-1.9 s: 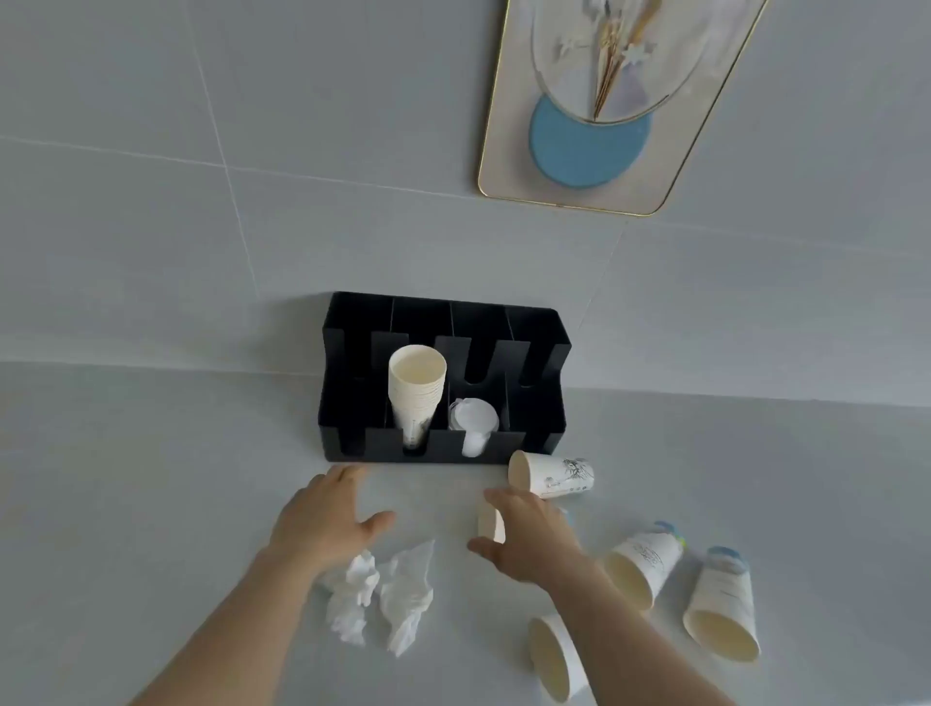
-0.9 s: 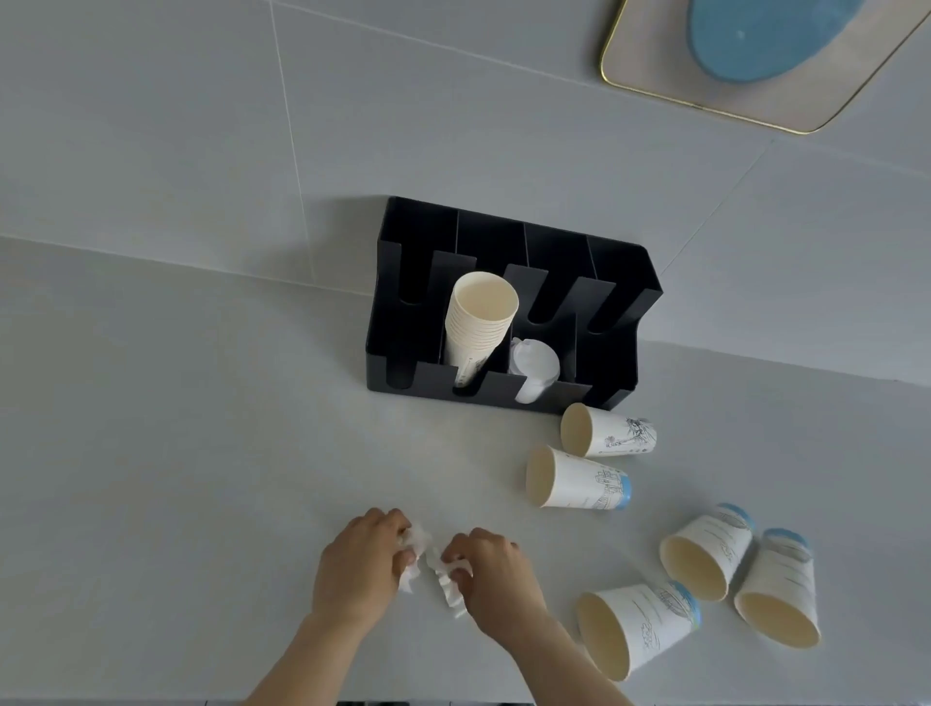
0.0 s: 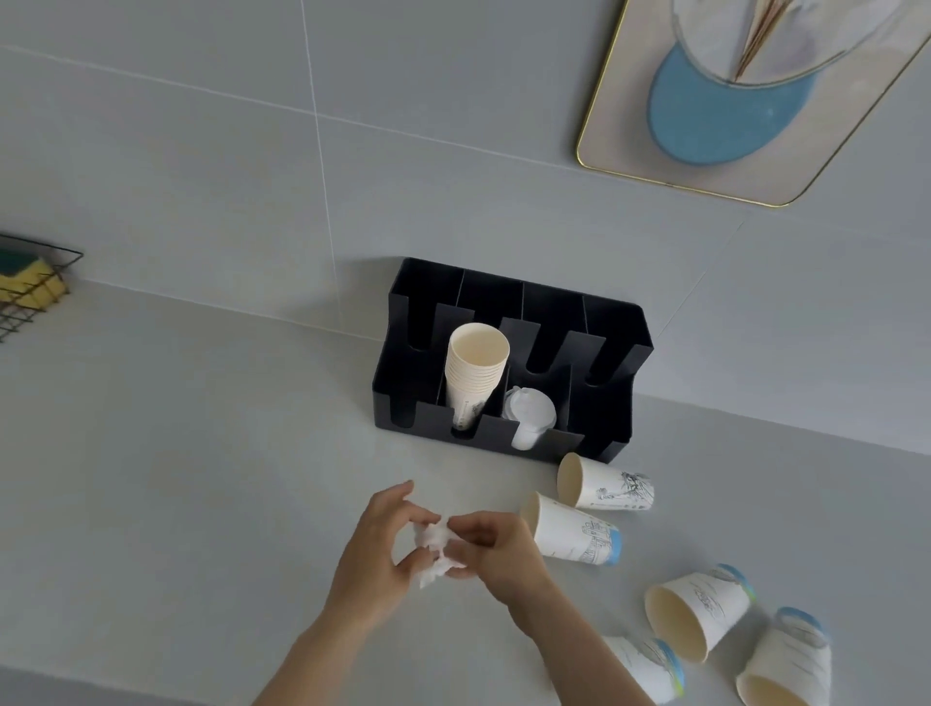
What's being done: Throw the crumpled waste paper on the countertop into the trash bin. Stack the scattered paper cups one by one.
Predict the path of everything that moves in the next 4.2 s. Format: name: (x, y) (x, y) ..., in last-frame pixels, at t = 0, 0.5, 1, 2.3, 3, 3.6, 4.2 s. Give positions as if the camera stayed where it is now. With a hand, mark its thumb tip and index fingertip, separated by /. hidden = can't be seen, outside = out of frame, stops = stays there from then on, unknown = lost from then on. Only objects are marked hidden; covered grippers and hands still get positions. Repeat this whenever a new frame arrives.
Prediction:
crumpled white tissue: (431, 553) (416, 599) outside outside hidden hidden hidden
crumpled white tissue: (438, 550) (424, 596) outside outside hidden hidden hidden
left hand: (434, 552)/(437, 523) (430, 598)/(404, 578) outside outside outside outside (423, 517)/(411, 450)
right hand: (447, 553)/(445, 536) (433, 579)/(434, 580) (304, 703)/(300, 693) outside outside outside/(90, 649) (505, 526)/(518, 476)

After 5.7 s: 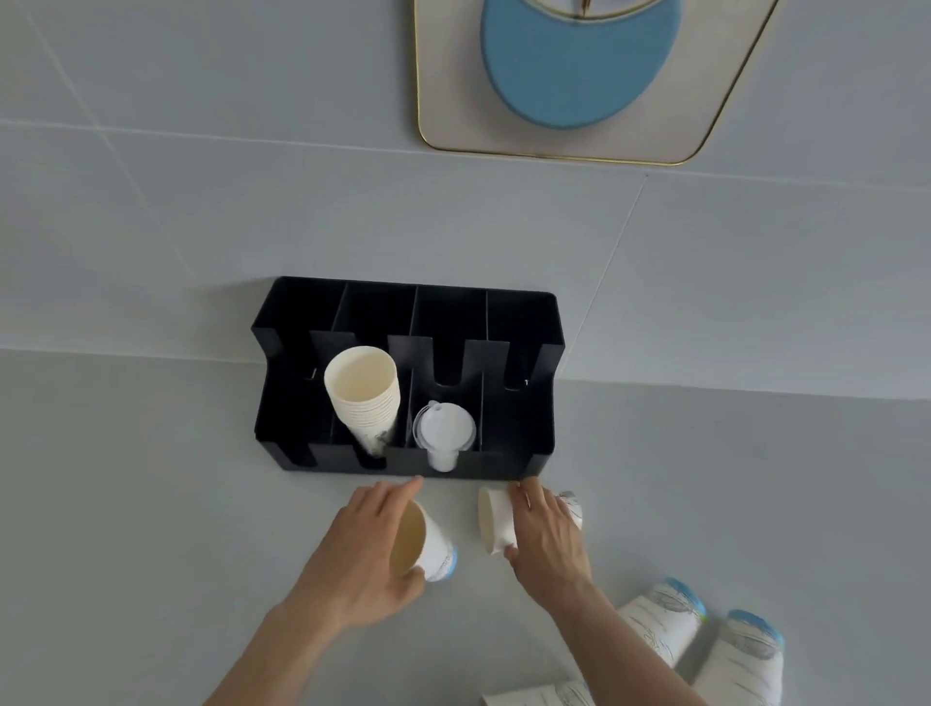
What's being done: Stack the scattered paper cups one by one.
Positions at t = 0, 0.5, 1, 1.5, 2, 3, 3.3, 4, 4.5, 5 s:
white paper cup with black drawing: (521, 520) (496, 488) (433, 544) (423, 561) (424, 557) hidden hidden hidden hidden hidden
white paper cup with blue base: (422, 543) (424, 557) (423, 588) (419, 585) (417, 578) (418, 598) (422, 590) (435, 587) (428, 590) (441, 598)
white paper cup with blue base: (538, 696) (538, 696) (538, 696) (538, 696) outside (433, 565) (428, 560) (439, 561) (422, 581) hidden
white paper cup with blue base: (662, 622) (662, 622) (662, 622) (662, 622) (662, 622) (662, 622) (662, 622) (566, 546) (458, 547) (448, 561)
left hand: (422, 566)/(417, 474) (452, 607)/(412, 492) (450, 624)/(392, 500) (434, 617)/(399, 521) (434, 616)/(401, 523) (435, 626)/(399, 525) (441, 626)/(405, 527) (456, 626)/(422, 526) (448, 627)/(406, 522) (460, 626)/(419, 517)
right hand: (505, 551)/(510, 495) (472, 529)/(512, 468) (403, 595)/(446, 484) (422, 605)/(444, 521) outside/(486, 670) (416, 618)/(446, 526) (489, 605)/(503, 537) (584, 522)/(583, 513) (493, 519)/(483, 496) (473, 554)/(456, 517)

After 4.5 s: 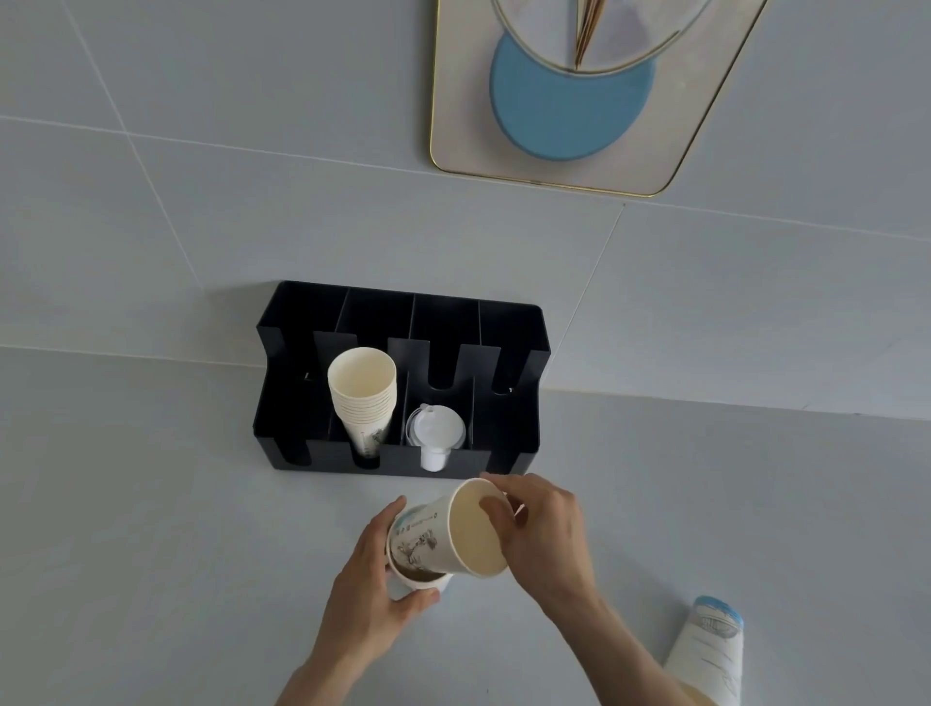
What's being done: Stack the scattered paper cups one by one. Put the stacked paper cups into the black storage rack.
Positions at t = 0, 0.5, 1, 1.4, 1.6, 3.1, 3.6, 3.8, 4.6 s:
white paper cup with blue base: (417, 579) (430, 583) hidden hidden hidden (487, 574) (484, 574) (481, 542) (373, 325)
white paper cup with blue base: (451, 531) (440, 545) (454, 535) (477, 533) (481, 535) hidden hidden hidden hidden
white paper cup with blue base: (707, 652) (707, 652) (707, 652) (699, 653) (676, 634) (490, 537) (487, 536) (484, 500) (379, 262)
left hand: (442, 602)/(405, 503) (455, 599)/(419, 497) (470, 585)/(440, 496) (494, 584)/(467, 494) (501, 587)/(472, 495) (455, 526)/(462, 532) (453, 523)/(462, 530) (452, 485)/(465, 496) (340, 216)/(344, 245)
right hand: (489, 499)/(480, 477) (468, 534)/(453, 499) (589, 602)/(595, 557) (684, 668)/(680, 633) (690, 607)/(685, 599) (534, 540)/(517, 542) (531, 536)/(515, 535) (530, 497)/(514, 500) (428, 235)/(421, 260)

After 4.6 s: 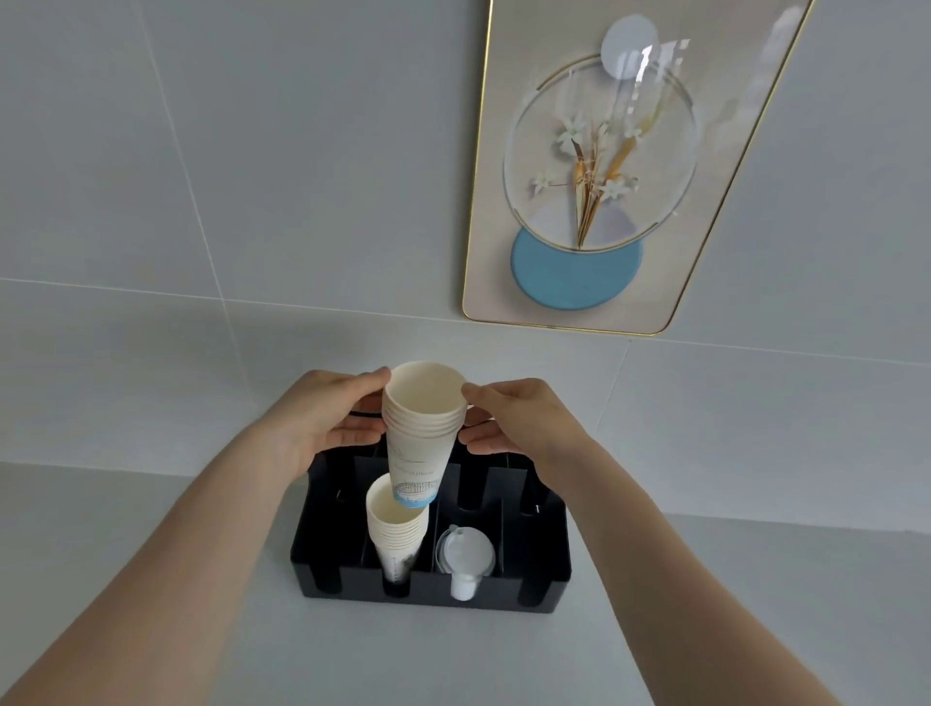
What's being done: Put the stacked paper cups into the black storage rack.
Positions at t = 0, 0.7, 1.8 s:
white paper cup with blue base: (417, 463) (390, 497) hidden
white paper cup with blue base: (423, 408) (385, 454) (387, 482)
left hand: (394, 372)/(394, 393) (359, 446)/(366, 450) (386, 507)/(376, 454)
right hand: (465, 386)/(459, 404) (422, 447)/(418, 452) (408, 513)/(427, 455)

